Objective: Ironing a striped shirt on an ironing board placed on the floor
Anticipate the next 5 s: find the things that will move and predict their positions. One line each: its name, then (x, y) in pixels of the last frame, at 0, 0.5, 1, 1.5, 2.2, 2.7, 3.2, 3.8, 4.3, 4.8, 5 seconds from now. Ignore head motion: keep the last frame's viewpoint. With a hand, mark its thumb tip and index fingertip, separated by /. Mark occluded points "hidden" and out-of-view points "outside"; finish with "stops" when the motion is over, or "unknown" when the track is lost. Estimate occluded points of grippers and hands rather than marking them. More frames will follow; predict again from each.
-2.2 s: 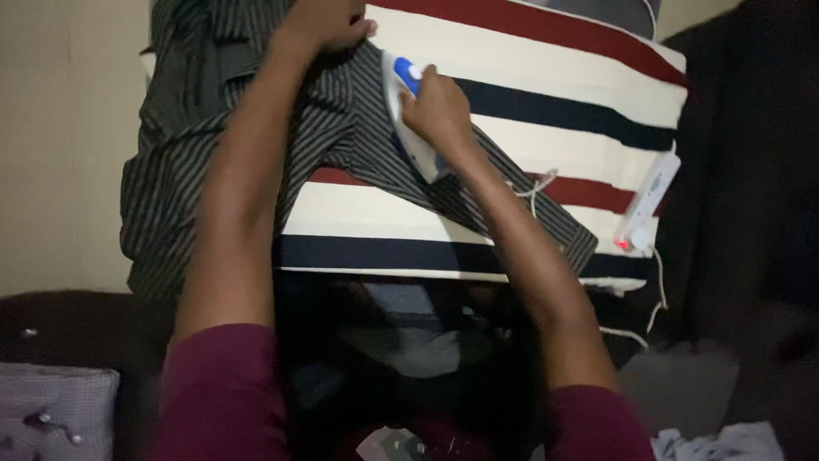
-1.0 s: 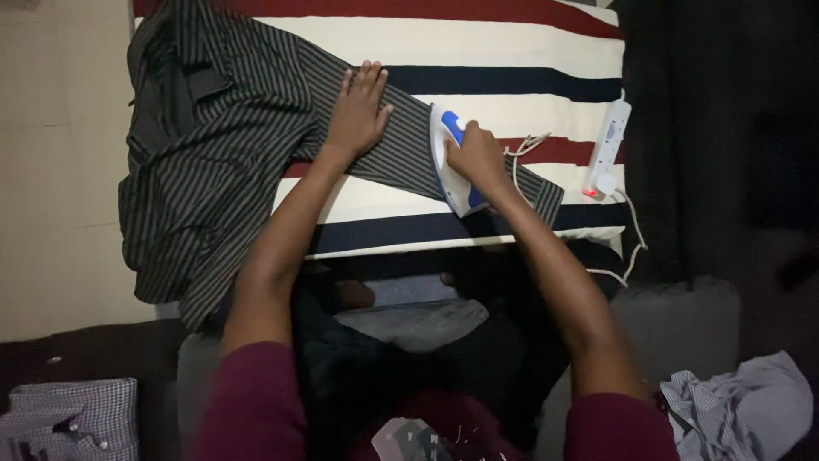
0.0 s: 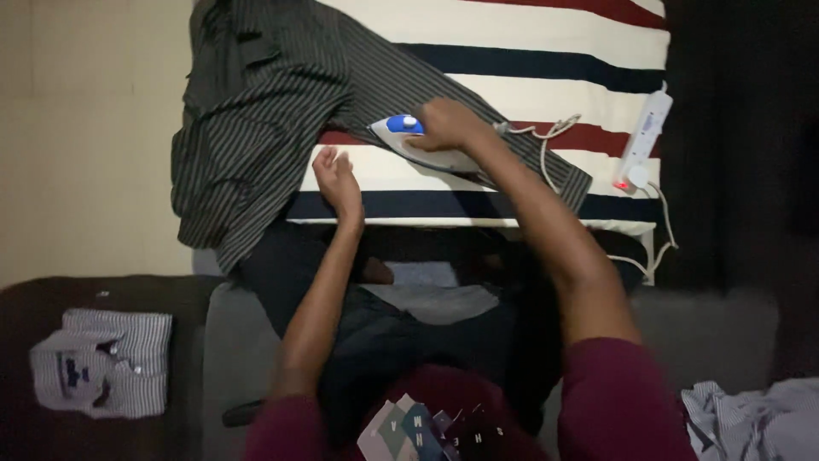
blue and white corded iron: (426, 142) (417, 137) (427, 130) (462, 137) (427, 127) (414, 130) (416, 53) (393, 34) (371, 11) (371, 6) (381, 21)
left hand: (341, 153)/(333, 147) (341, 126)/(338, 131) (345, 127)/(345, 128) (399, 137)/(375, 111) (369, 129)/(355, 110) (358, 124)/(356, 113) (401, 135)/(394, 120) (400, 129)/(390, 112) (399, 129)/(388, 110) (394, 128)/(384, 108) (390, 130)/(381, 111)
right hand: (410, 145)/(430, 132) (403, 149)/(413, 124) (410, 137)/(428, 116) (448, 139)/(466, 124) (413, 120)/(431, 108) (397, 110)/(418, 99) (395, 34)/(416, 18) (373, 17)/outside outside outside (364, 1)/outside

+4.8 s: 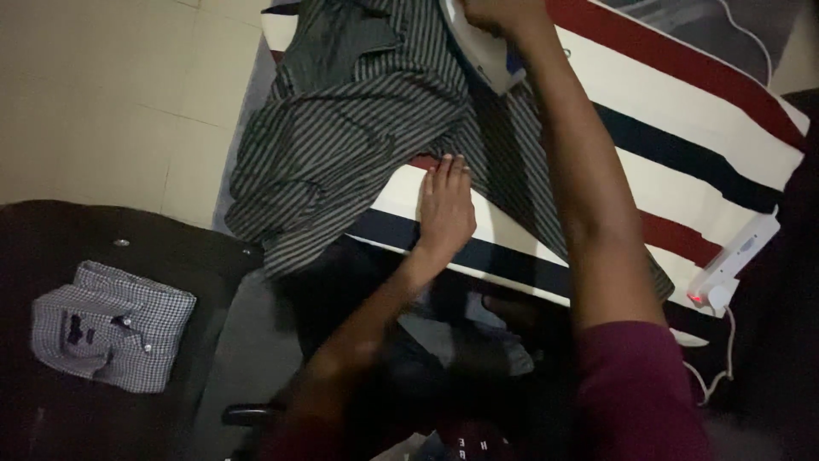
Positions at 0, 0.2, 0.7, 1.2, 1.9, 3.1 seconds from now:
blue and white corded iron: (481, 36) (488, 61) (509, 199) (516, 181) (519, 171) (534, 236)
left hand: (465, 193)/(462, 167) (461, 195)/(459, 171) (484, 101)/(490, 73) (495, 82)/(496, 37) (487, 68)/(493, 31) (541, 148)/(525, 123)
right hand: (464, 2)/(476, 4) (479, 35)/(499, 20) (507, 180)/(532, 172) (516, 155)/(541, 150) (521, 147)/(538, 139) (536, 217)/(556, 218)

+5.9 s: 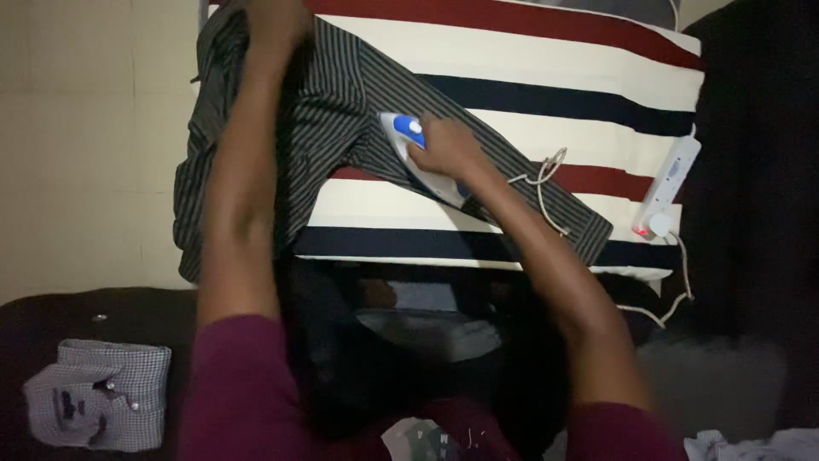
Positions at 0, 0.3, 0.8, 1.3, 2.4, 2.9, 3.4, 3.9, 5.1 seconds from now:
blue and white corded iron: (424, 158) (427, 164) (434, 134) (414, 98) (492, 177) (465, 128) (405, 81) (427, 135) (507, 162)
right hand: (411, 149)/(425, 134) (412, 161)/(422, 142) (418, 119)/(438, 107) (398, 72)/(418, 64) (485, 149)/(502, 143) (453, 106)/(473, 99) (385, 51)/(408, 45) (410, 114)/(431, 104) (506, 134)/(530, 131)

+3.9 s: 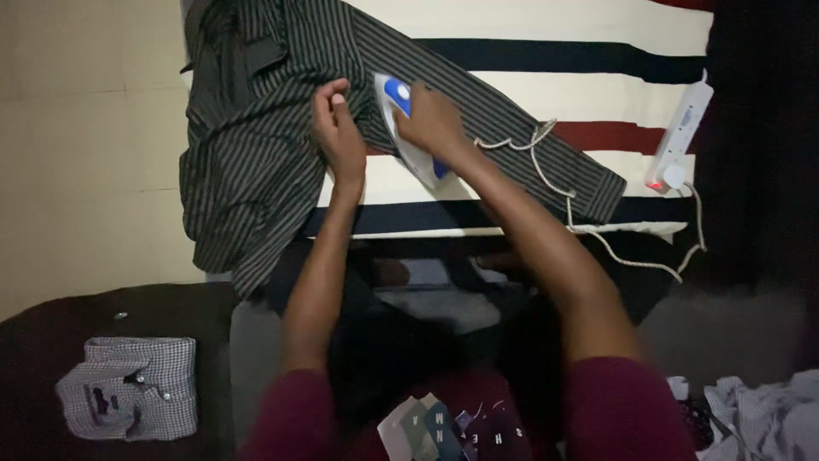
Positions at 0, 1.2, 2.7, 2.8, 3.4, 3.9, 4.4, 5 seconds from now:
blue and white corded iron: (412, 129) (496, 149) (525, 195) (508, 198) (457, 179) (464, 147) (486, 165) (471, 162)
left hand: (336, 96)/(343, 85) (452, 113)/(444, 76) (433, 109)/(436, 94) (447, 141)/(447, 138) (462, 175)/(449, 171) (462, 166)/(464, 130) (489, 169)/(500, 144) (480, 169)/(464, 143)
right hand: (392, 110)/(413, 98) (492, 121)/(516, 116) (517, 173)/(539, 165) (505, 180)/(528, 169) (547, 216)/(559, 205) (508, 285)/(508, 283) (485, 317)/(496, 305) (395, 363)/(402, 347)

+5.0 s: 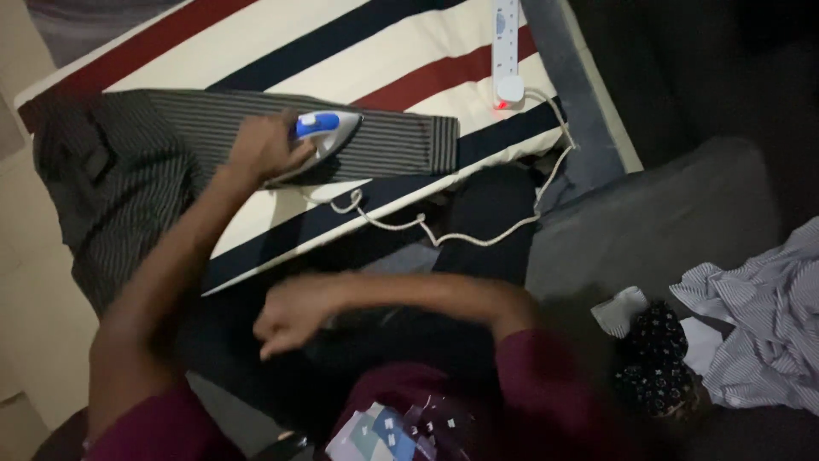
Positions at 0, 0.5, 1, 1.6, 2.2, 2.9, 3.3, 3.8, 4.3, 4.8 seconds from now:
blue and white corded iron: (308, 143) (347, 145) (313, 152) (301, 159) (346, 149) (347, 151) (334, 161) (363, 154) (358, 153) (346, 159)
left hand: (315, 146)/(296, 129) (361, 143)/(340, 123) (329, 145)/(306, 130) (320, 159)/(299, 143) (370, 147)/(343, 123) (372, 147)/(344, 128) (358, 161)/(331, 139) (387, 159)/(367, 133) (385, 158)/(359, 137) (373, 157)/(354, 132)
right hand: (270, 355)/(288, 338) (336, 282)/(339, 273) (434, 102)/(450, 94) (442, 103)/(452, 102) (446, 105)/(461, 114) (446, 104)/(457, 117) (450, 105)/(463, 108) (446, 114)/(452, 108) (449, 124)/(455, 113) (455, 120)/(457, 111)

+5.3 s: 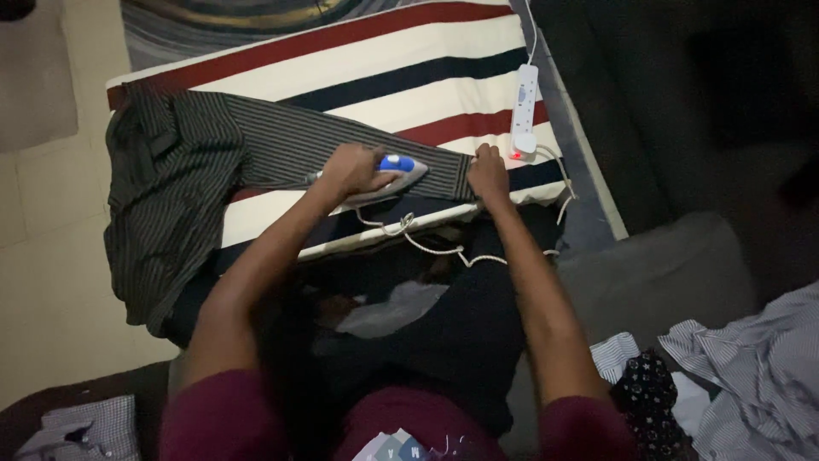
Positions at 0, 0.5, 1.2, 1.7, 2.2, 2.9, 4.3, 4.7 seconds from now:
blue and white corded iron: (374, 178) (346, 170) (385, 163) (395, 173) (390, 176) (430, 162) (432, 179) (436, 174)
left hand: (399, 174)/(379, 157) (366, 173)/(349, 158) (407, 173)/(393, 153) (419, 172)/(401, 155) (409, 184)/(396, 164) (453, 162)/(436, 145) (449, 154)/(428, 160) (452, 147)/(431, 157)
right hand: (475, 162)/(479, 155) (477, 156)/(484, 148) (472, 159)/(477, 151) (474, 153)/(475, 149) (475, 149)/(475, 148) (514, 128)/(492, 147) (482, 140)/(479, 142) (485, 138)/(482, 141)

